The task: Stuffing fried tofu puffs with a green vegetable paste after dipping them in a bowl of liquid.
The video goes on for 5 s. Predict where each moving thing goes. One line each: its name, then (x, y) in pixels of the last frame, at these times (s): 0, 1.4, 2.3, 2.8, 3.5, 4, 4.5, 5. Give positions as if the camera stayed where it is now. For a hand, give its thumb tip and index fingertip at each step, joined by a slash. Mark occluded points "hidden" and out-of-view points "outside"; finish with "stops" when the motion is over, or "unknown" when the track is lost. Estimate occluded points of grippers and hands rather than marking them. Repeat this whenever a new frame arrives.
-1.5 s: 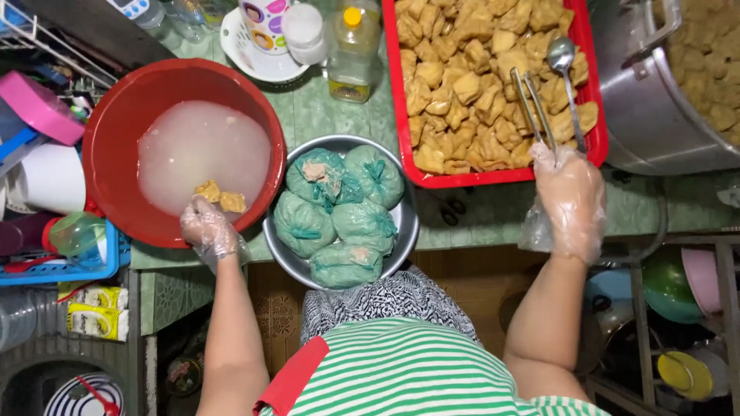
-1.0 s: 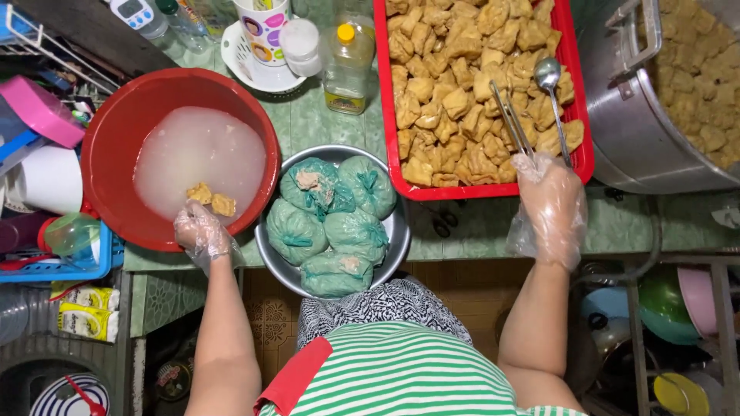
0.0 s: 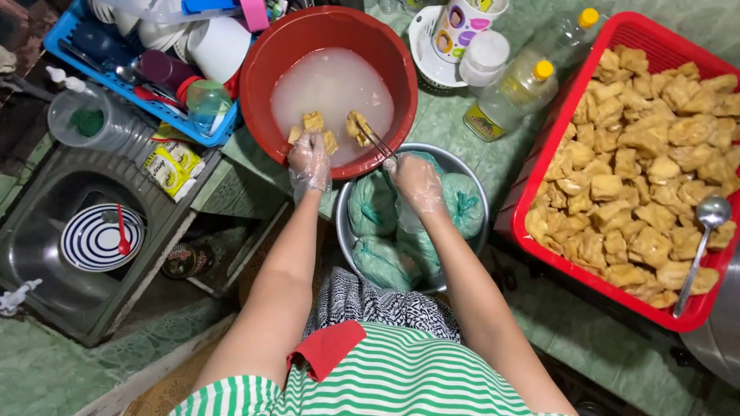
metal tongs: (377, 142) (667, 190) (463, 148) (418, 137) (616, 190) (638, 183) (617, 180) (600, 143)
fried tofu puff: (358, 127) (341, 86) stops
fried tofu puff: hidden hidden (456, 103) (395, 131) stops
right hand: (388, 165)/(398, 171) (655, 214)/(653, 247) (472, 182)/(481, 193) (430, 173)/(441, 188) (599, 230)/(606, 255) (624, 228)/(631, 248) (600, 225)/(602, 243) (585, 192)/(585, 198)

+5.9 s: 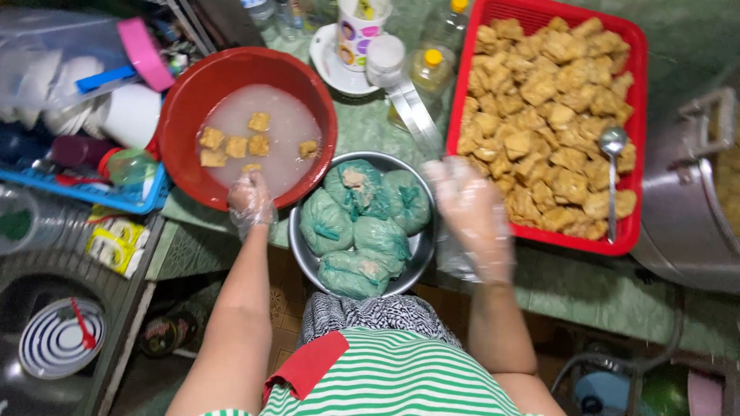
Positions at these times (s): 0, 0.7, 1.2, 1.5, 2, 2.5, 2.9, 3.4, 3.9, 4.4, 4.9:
metal tongs: (416, 119) (592, 127) (459, 105) (307, 162) (404, 107) (590, 115) (578, 86) (326, 148) (303, 160) (591, 107) (625, 113)
fried tofu puff: hidden hidden (426, 55) (282, 151) (303, 147) stops
fried tofu puff: hidden hidden hidden hidden hidden hidden (569, 48) (302, 125) (279, 171) stops
right hand: (429, 163)/(441, 169) (583, 168)/(592, 178) (466, 151)/(474, 158) (332, 181)/(347, 187) (416, 144)/(428, 157) (587, 157)/(592, 171) (577, 141)/(587, 144) (346, 168)/(360, 178) (329, 180)/(341, 187) (590, 148)/(598, 171) (635, 169)/(633, 169)

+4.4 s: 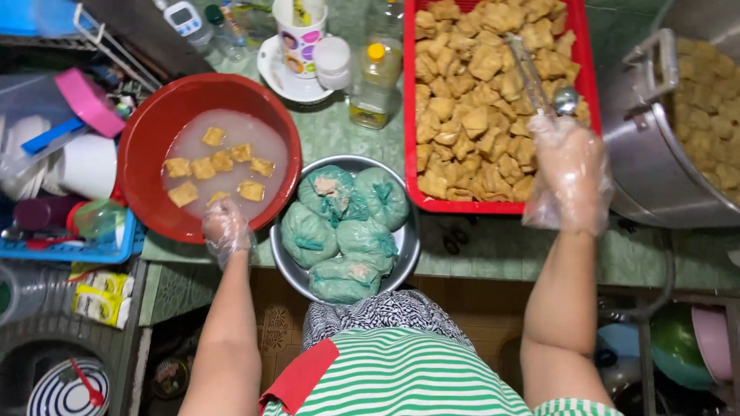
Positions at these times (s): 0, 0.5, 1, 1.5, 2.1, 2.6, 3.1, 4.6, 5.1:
metal tongs: (528, 76) (565, 74) (475, 80) (268, 184) (440, 83) (571, 74) (550, 60) (323, 112) (565, 72)
fried tofu puff: hidden hidden (448, 36) (257, 169) (232, 194) stops
right hand: (535, 116)/(548, 137) (585, 127)/(584, 128) (493, 115)/(495, 129) (290, 194)/(300, 198) (449, 127)/(468, 132) (599, 114)/(597, 121) (595, 95)/(585, 102) (344, 148)/(357, 152) (570, 103)/(594, 132)

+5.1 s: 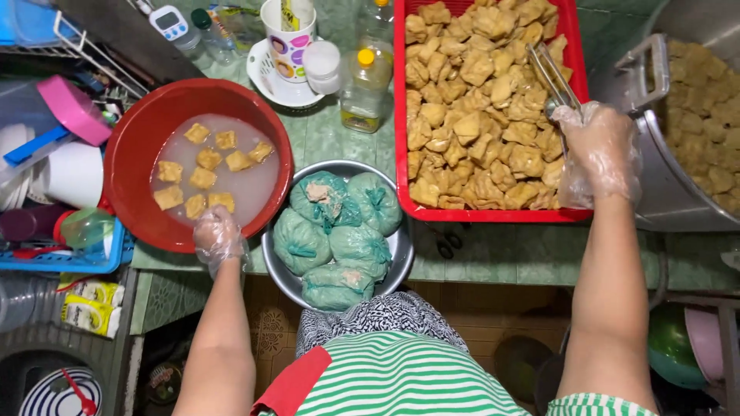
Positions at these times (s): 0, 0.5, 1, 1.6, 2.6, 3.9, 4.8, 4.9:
metal tongs: (553, 79) (542, 25) (425, 58) (272, 190) (480, 105) (274, 174) (499, 128) (490, 116)
fried tofu puff: hidden hidden (396, 8) (261, 178) (244, 162) stops
fried tofu puff: hidden hidden hidden hidden hidden hidden (490, 89) (485, 71)
left hand: (213, 209)/(232, 224) (214, 208)/(227, 226) (213, 211)/(220, 223) (210, 212)/(216, 225) (216, 213)/(224, 226) (205, 215)/(215, 223) (214, 214)/(221, 227) (214, 214)/(221, 230)
right hand: (559, 109)/(582, 139) (551, 60)/(561, 80) (437, 104)/(447, 101) (284, 201)/(302, 199) (480, 139)/(493, 150) (299, 196)/(325, 199) (499, 161)/(514, 174) (495, 153)/(507, 167)

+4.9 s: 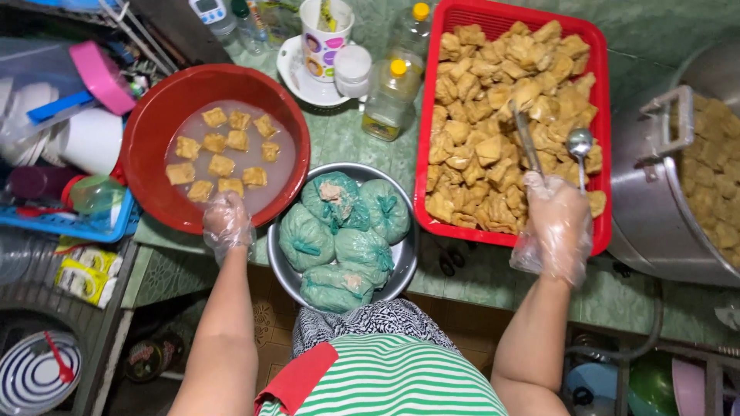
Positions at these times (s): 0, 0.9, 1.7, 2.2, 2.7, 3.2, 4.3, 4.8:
metal tongs: (526, 139) (292, 160) (516, 197) (459, 156) (283, 183) (484, 181) (390, 170) (272, 202)
fried tofu puff: (523, 95) (282, 161) stops
fried tofu puff: hidden hidden hidden (431, 117) (279, 174) stops
fried tofu puff: hidden hidden hidden hidden hidden hidden (362, 116) (261, 194)
right hand: (527, 175)/(534, 191) (318, 179)/(342, 186) (519, 236)/(536, 245) (471, 194)/(481, 201) (304, 198)/(318, 198) (499, 230)/(511, 230) (407, 212)/(419, 207) (295, 220)/(309, 220)

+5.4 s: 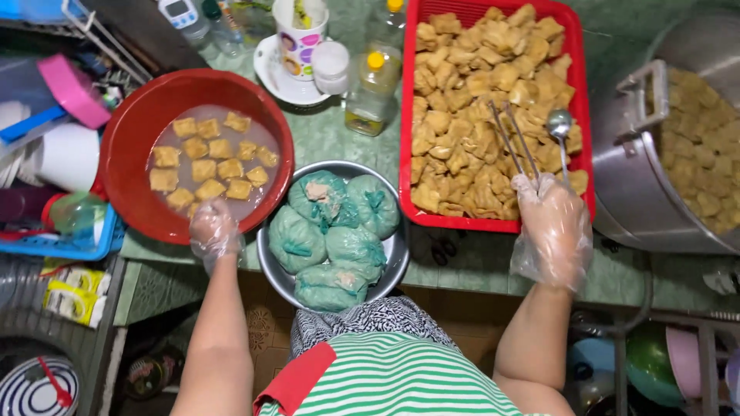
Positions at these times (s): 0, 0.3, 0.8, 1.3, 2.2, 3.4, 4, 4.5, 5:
metal tongs: (513, 141) (535, 142) (541, 146) (522, 137) (260, 151) (552, 128) (364, 148) (263, 194) (422, 120)
fried tofu puff: hidden hidden hidden (488, 88) (238, 144) hidden hidden hidden hidden
fried tofu puff: hidden hidden hidden hidden hidden hidden (324, 115) (242, 187) hidden
right hand: (519, 178)/(533, 194) (531, 181)/(549, 197) (542, 191)/(564, 195) (537, 180)/(542, 181) (277, 168)/(291, 169) (539, 162)/(561, 163) (382, 186)/(406, 199) (292, 207)/(300, 210) (426, 161)/(448, 149)

